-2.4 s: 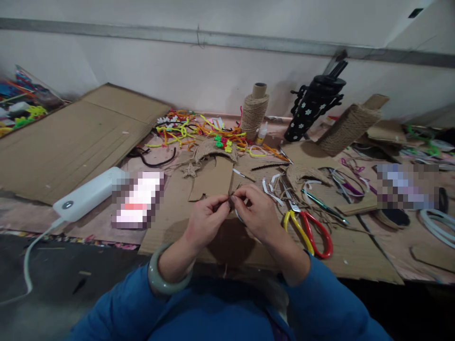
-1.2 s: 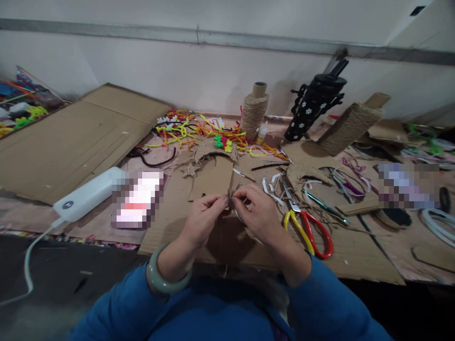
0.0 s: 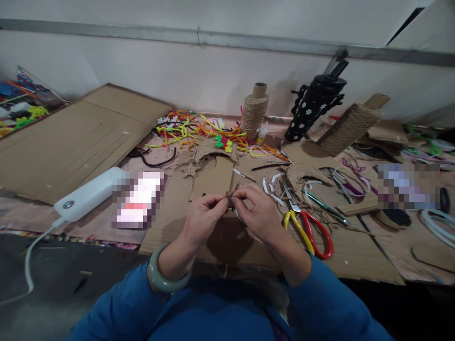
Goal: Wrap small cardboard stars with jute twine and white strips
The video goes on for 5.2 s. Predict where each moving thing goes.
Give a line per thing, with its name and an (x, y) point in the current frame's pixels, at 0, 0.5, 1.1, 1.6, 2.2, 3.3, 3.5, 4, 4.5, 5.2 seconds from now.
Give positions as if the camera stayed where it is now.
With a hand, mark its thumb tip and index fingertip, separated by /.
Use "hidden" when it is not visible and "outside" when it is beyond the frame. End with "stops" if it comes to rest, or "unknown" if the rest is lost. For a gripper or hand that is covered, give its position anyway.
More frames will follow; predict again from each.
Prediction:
left hand: (229, 200)/(231, 207) (230, 200)/(232, 205) (228, 202)/(231, 209) (227, 199)/(229, 205) (233, 199)/(231, 203) (229, 199)/(230, 203) (228, 198)/(227, 198) (228, 199)/(228, 201) (229, 204)/(231, 201) (228, 204)/(232, 202)
right hand: (235, 198)/(232, 203) (235, 199)/(234, 205) (235, 200)/(233, 207) (236, 197)/(233, 201) (239, 196)/(234, 185) (240, 199)/(235, 198) (240, 200)/(231, 195) (251, 188)/(249, 188) (234, 198)/(231, 202) (235, 199)/(231, 201)

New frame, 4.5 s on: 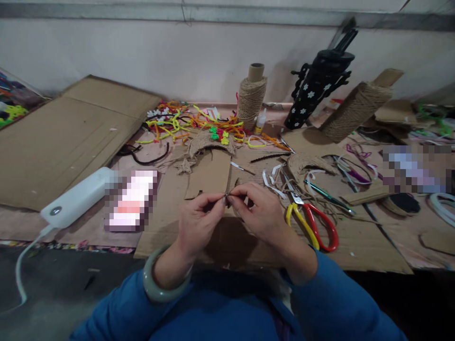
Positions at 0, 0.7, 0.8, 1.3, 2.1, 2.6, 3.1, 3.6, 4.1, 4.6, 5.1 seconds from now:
left hand: (226, 201)/(228, 198) (225, 201)/(230, 199) (225, 202)/(230, 200) (224, 202)/(228, 201) (224, 200)/(230, 200) (227, 199)/(231, 196) (226, 197)/(229, 195) (224, 196)/(227, 195) (223, 195)/(226, 195) (224, 196)/(226, 195) (221, 191)/(217, 191)
right hand: (231, 196)/(228, 200) (232, 196)/(228, 198) (232, 195)/(229, 199) (232, 195)/(229, 198) (234, 195)/(231, 201) (235, 197)/(233, 203) (235, 196)/(233, 204) (235, 195)/(232, 203) (235, 196)/(230, 203) (233, 197)/(223, 196) (237, 189)/(233, 180)

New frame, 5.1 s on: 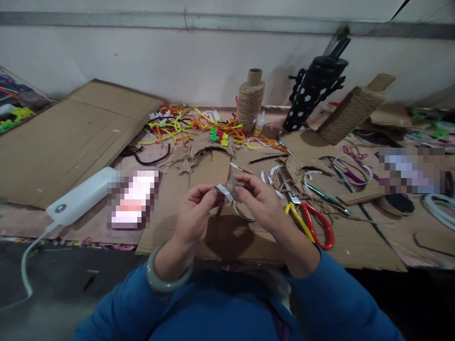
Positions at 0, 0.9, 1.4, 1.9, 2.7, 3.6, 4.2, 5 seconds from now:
left hand: (220, 189)/(217, 189) (212, 185)/(214, 194) (229, 197)/(229, 195) (223, 198)/(221, 196) (218, 198)/(216, 194) (214, 194)/(216, 189) (213, 195)/(212, 183) (217, 197)/(217, 185)
right hand: (236, 188)/(232, 179) (236, 189)/(228, 188) (236, 189)/(235, 189) (231, 196)/(232, 190) unknown

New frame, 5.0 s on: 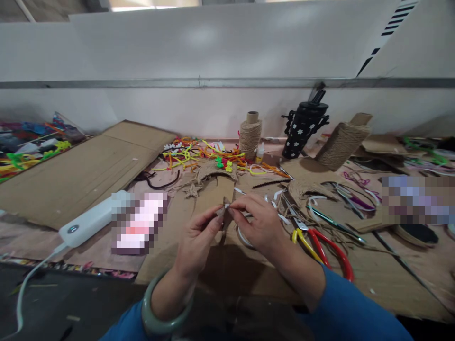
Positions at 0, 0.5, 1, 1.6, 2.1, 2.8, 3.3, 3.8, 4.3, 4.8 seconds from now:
small cardboard star with white strip: (226, 212) (227, 212) (227, 212) (227, 211) (227, 213) (226, 213) (226, 221) (225, 222) (225, 214) (225, 221)
left hand: (222, 217)/(221, 207) (225, 218)/(226, 207) (224, 217)/(226, 207) (226, 219)/(227, 208) (225, 219)/(227, 208) (220, 214)/(220, 207) (226, 218)/(222, 217) (222, 215)/(222, 218) (224, 216)/(222, 215) (218, 215)/(217, 212)
right hand: (232, 208)/(230, 214) (232, 208)/(229, 211) (233, 208)/(229, 213) (232, 208)/(230, 213) (232, 208)/(230, 211) (238, 200)/(235, 199) (231, 211)/(223, 211) (233, 213)/(223, 209) (232, 210)/(226, 205) (230, 217)/(224, 204)

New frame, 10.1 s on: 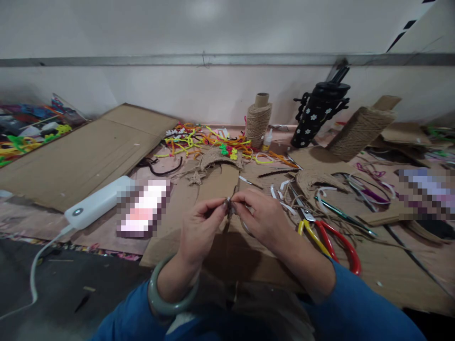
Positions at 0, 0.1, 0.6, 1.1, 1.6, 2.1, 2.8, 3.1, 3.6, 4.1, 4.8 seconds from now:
right hand: (234, 203)/(231, 208) (234, 202)/(231, 208) (234, 203)/(231, 207) (236, 204)/(233, 210) (238, 206)/(234, 210) (234, 205)/(231, 208) (238, 206)/(235, 210) (234, 204)/(231, 209) (237, 207)/(235, 212) (239, 205)/(236, 209) (238, 197)/(237, 202)

